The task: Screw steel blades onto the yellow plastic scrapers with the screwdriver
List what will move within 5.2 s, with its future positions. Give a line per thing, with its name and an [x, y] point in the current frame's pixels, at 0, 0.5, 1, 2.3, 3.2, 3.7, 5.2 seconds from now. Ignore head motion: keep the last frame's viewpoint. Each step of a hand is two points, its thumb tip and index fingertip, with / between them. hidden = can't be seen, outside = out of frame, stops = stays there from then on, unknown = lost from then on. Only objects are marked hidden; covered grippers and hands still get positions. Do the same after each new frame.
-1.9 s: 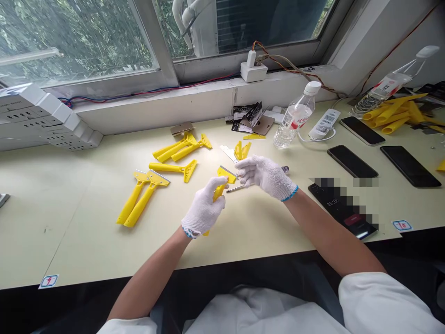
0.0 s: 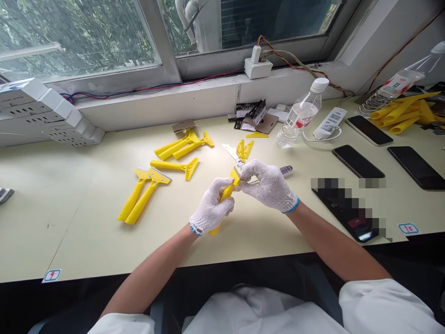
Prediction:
yellow plastic scraper with steel blade: [225, 196] [225, 203] [218, 200] [206, 190] [210, 194] [210, 194] [206, 190]
red-handled screwdriver: [281, 172] [281, 172] [267, 178] [269, 179] [266, 180] [267, 178] [261, 170]
left hand: [232, 202]/[232, 184] [235, 204]/[231, 185] [229, 197]/[225, 176] [215, 185]/[205, 167] [222, 189]/[212, 172] [221, 189]/[214, 173] [216, 186]/[209, 170]
right hand: [235, 184]/[242, 179] [236, 181]/[242, 176] [265, 160]/[264, 156] [278, 185]/[273, 178] [275, 186]/[271, 179] [274, 183]/[275, 175] [279, 175]/[286, 168]

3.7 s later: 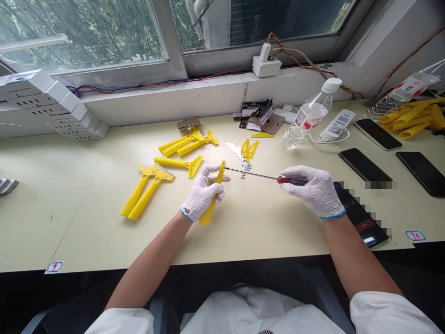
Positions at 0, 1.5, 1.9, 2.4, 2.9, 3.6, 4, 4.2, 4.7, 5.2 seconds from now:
red-handled screwdriver: [273, 178] [267, 170] [266, 173] [266, 173] [265, 173] [268, 170] stops
right hand: [279, 184]/[280, 176] [284, 176]/[292, 170] [285, 173]/[286, 169] [286, 172]/[287, 168] [283, 174]/[284, 171] [287, 173]/[294, 169] [284, 177]/[289, 171] [286, 172]/[287, 169] [289, 172]/[288, 166] [292, 172]/[289, 167]

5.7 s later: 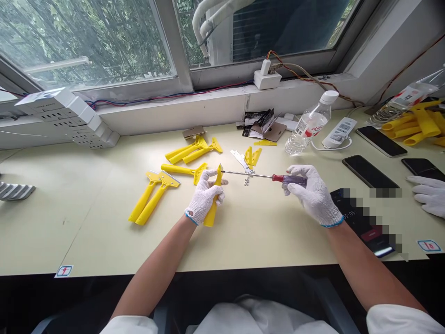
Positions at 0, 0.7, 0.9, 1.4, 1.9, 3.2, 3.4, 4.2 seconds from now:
red-handled screwdriver: [268, 177] [267, 178] [268, 177] [269, 178] [266, 178] [283, 168] stops
left hand: [225, 190]/[217, 175] [225, 189]/[217, 174] [224, 190]/[217, 174] [225, 190]/[217, 175] [224, 189]/[216, 173] [223, 181]/[219, 184] [224, 182]/[224, 186] [227, 186]/[226, 191]
right hand: [290, 183]/[294, 176] [287, 181]/[290, 175] [289, 179]/[290, 177] [290, 177]/[290, 175] [283, 181]/[284, 178] [290, 177]/[293, 177] [264, 183]/[262, 181] [251, 181]/[249, 182]

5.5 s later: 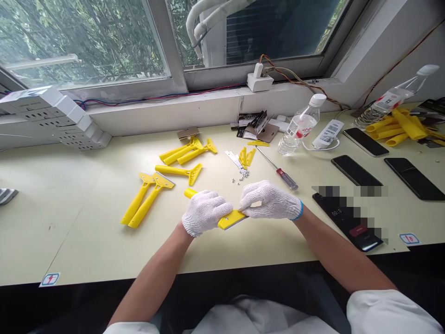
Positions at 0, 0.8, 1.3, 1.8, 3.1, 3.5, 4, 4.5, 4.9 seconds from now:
yellow plastic scraper with steel blade: [219, 212] [212, 204] [211, 201] [217, 205] [223, 214] [223, 216] [222, 215] [222, 217] [216, 209]
left hand: [229, 208]/[227, 212] [227, 202]/[225, 197] [217, 184]/[215, 180] [224, 187]/[222, 182] [231, 195]/[231, 203] [234, 198]/[234, 204] [235, 199]/[235, 203] [237, 201]/[240, 204] [227, 189]/[228, 190]

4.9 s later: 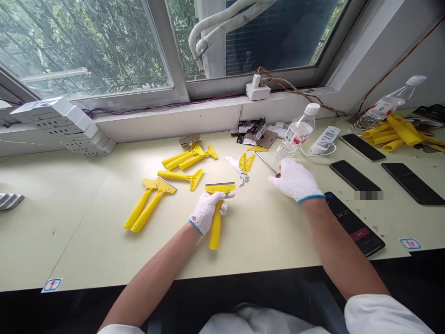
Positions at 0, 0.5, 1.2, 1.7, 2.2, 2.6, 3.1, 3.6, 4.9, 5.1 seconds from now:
yellow plastic scraper with steel blade: [217, 213] [205, 200] [203, 201] [205, 204] [208, 210] stops
red-handled screwdriver: [275, 173] [259, 169] [255, 180] [257, 178] [255, 179] stops
left hand: [228, 194]/[228, 195] [209, 183]/[209, 180] [207, 183]/[209, 180] [213, 187]/[217, 187] [218, 192]/[221, 194] stops
right hand: [270, 180]/[276, 175] [275, 175]/[268, 169] [270, 182]/[262, 178] [274, 178]/[266, 174] [274, 179]/[268, 178] [272, 179]/[271, 179] [271, 179]/[270, 179] [270, 178]/[268, 177] [267, 180]/[267, 175] [269, 182]/[269, 181]

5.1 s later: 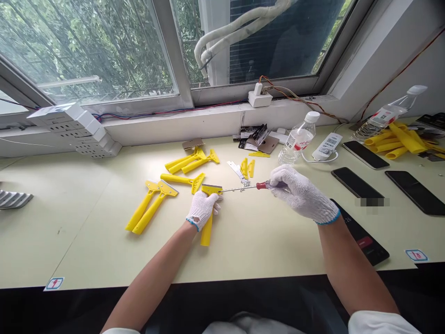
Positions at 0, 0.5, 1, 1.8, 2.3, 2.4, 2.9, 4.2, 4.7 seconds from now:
yellow plastic scraper with steel blade: [209, 213] [208, 212] [208, 213] [208, 213] [207, 213] [208, 213] [209, 213] [166, 212] [146, 201]
left hand: [220, 196]/[221, 195] [220, 196]/[222, 197] [220, 196]/[222, 198] [220, 196]/[222, 197] [219, 196]/[221, 197] [219, 196]/[221, 197] [220, 196]/[221, 198] [167, 216]/[172, 207] [154, 204]/[158, 191]

